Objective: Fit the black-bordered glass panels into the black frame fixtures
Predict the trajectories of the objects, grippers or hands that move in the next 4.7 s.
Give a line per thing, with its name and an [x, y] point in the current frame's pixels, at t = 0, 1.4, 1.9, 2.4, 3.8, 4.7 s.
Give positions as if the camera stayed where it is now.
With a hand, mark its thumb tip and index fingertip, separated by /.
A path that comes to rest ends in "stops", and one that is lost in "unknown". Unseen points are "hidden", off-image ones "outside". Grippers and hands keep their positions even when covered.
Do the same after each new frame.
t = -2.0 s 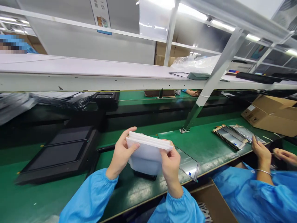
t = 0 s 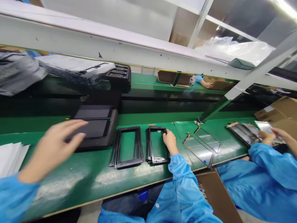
black-bordered glass panel: [199, 151] [199, 156] [196, 167] [172, 178] [167, 176] [167, 188]
black rectangular frame: [158, 145] [154, 144] [159, 154] [162, 170] [165, 175] [166, 188]
left hand: [96, 137]/[103, 129] [156, 126]/[154, 124] [147, 141]/[145, 131] [153, 157]/[153, 146] [154, 159]/[151, 147] [159, 170]/[157, 158]
right hand: [161, 135]/[164, 132] [196, 171]/[195, 159] [208, 163]/[209, 154] [181, 170]/[181, 156] [175, 173]/[177, 158] [183, 157]/[178, 155]

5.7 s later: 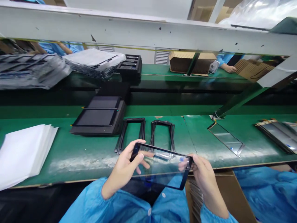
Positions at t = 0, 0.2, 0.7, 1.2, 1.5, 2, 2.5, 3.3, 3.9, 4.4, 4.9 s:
black-bordered glass panel: [160, 167] [158, 166] [155, 163] [153, 173] [149, 175] [156, 175] [161, 175] [160, 170] [127, 122] [118, 103] [111, 88]
black rectangular frame: [160, 167] [158, 166] [155, 163] [153, 173] [149, 175] [156, 175] [161, 175] [160, 170] [127, 122] [118, 103] [111, 88]
black-bordered glass panel: [226, 139] [226, 139] [226, 139] [226, 139] [226, 139] [226, 139] [226, 139] [226, 139] [226, 139] [226, 139] [210, 147]
left hand: [144, 151]/[143, 142] [142, 151]/[140, 143] [139, 150]/[136, 142] [154, 155]/[158, 156] [159, 160]/[167, 155] [154, 152]/[157, 150] [157, 168]/[164, 149] [159, 154]/[164, 153] [114, 112]/[109, 100] unknown
right hand: [193, 154]/[184, 160] [189, 151]/[181, 161] [187, 153]/[179, 150] [176, 159]/[173, 155] [167, 160]/[164, 154] [179, 148]/[171, 157] [163, 155]/[163, 163] [178, 156]/[176, 154] [204, 138]/[205, 132] unknown

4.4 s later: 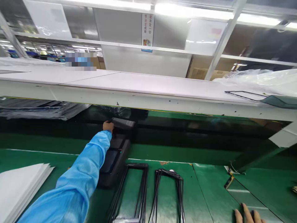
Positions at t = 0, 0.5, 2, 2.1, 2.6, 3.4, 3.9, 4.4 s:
black-bordered glass panel: [127, 145] [124, 127] stops
black rectangular frame: [127, 145] [124, 127] stops
black-bordered glass panel: [253, 208] outside outside outside outside outside outside outside
black rectangular frame: [131, 195] [132, 197] outside outside outside outside outside outside

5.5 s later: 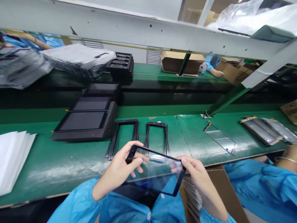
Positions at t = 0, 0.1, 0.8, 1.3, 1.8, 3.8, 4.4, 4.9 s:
black-bordered glass panel: [155, 170] [156, 169] [155, 170] [148, 176] [156, 183] hidden [80, 121] [80, 121]
black rectangular frame: [155, 170] [156, 169] [155, 170] [148, 176] [156, 183] hidden [80, 121] [80, 121]
black-bordered glass panel: hidden hidden hidden hidden hidden hidden [199, 143] [196, 152]
left hand: [142, 156]/[141, 145] [142, 157]/[138, 147] [140, 154]/[136, 134] [157, 164]/[164, 160] [152, 156]/[155, 149] unknown
right hand: [180, 156]/[172, 161] [184, 155]/[177, 161] [179, 158]/[176, 154] [166, 164]/[162, 157] [179, 155]/[169, 159] [165, 147]/[163, 137] [178, 154]/[173, 149] [186, 163]/[190, 151]

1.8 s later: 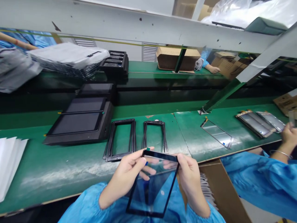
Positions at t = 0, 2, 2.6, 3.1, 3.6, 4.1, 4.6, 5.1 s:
black-bordered glass panel: [153, 183] hidden [73, 124] stops
black rectangular frame: [153, 183] hidden [73, 124] stops
black-bordered glass panel: hidden hidden [197, 139] [195, 148] [198, 161] [165, 173] [164, 176] [159, 171]
black rectangular frame: hidden [153, 141] [153, 141] [152, 140] [159, 149] [153, 159] [154, 161] [160, 168]
right hand: [176, 153]/[167, 158] [162, 145]/[161, 136] [176, 152]/[172, 146] [185, 159]/[189, 148] [204, 162]/[212, 149] [171, 163]/[174, 149] [170, 165]/[173, 150] [169, 166]/[176, 149]

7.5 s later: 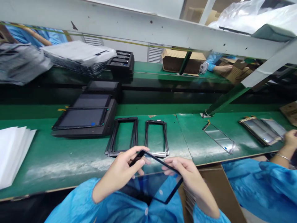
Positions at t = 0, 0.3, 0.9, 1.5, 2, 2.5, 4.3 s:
black-bordered glass panel: [153, 176] [153, 168] [153, 167] [148, 172] [152, 179] [152, 176] [94, 102]
black rectangular frame: [153, 176] [153, 168] [153, 167] [148, 172] [152, 179] [152, 176] [94, 102]
left hand: [146, 158]/[149, 149] [139, 151]/[136, 144] [136, 151]/[132, 144] [154, 163]/[160, 156] [150, 155]/[153, 154] [152, 172]/[159, 153] [104, 105]/[102, 99]
right hand: [171, 158]/[164, 162] [183, 155]/[177, 159] [182, 155]/[176, 153] [166, 161]/[162, 154] [174, 152]/[165, 157] [157, 162]/[154, 160] [207, 136]/[208, 131]

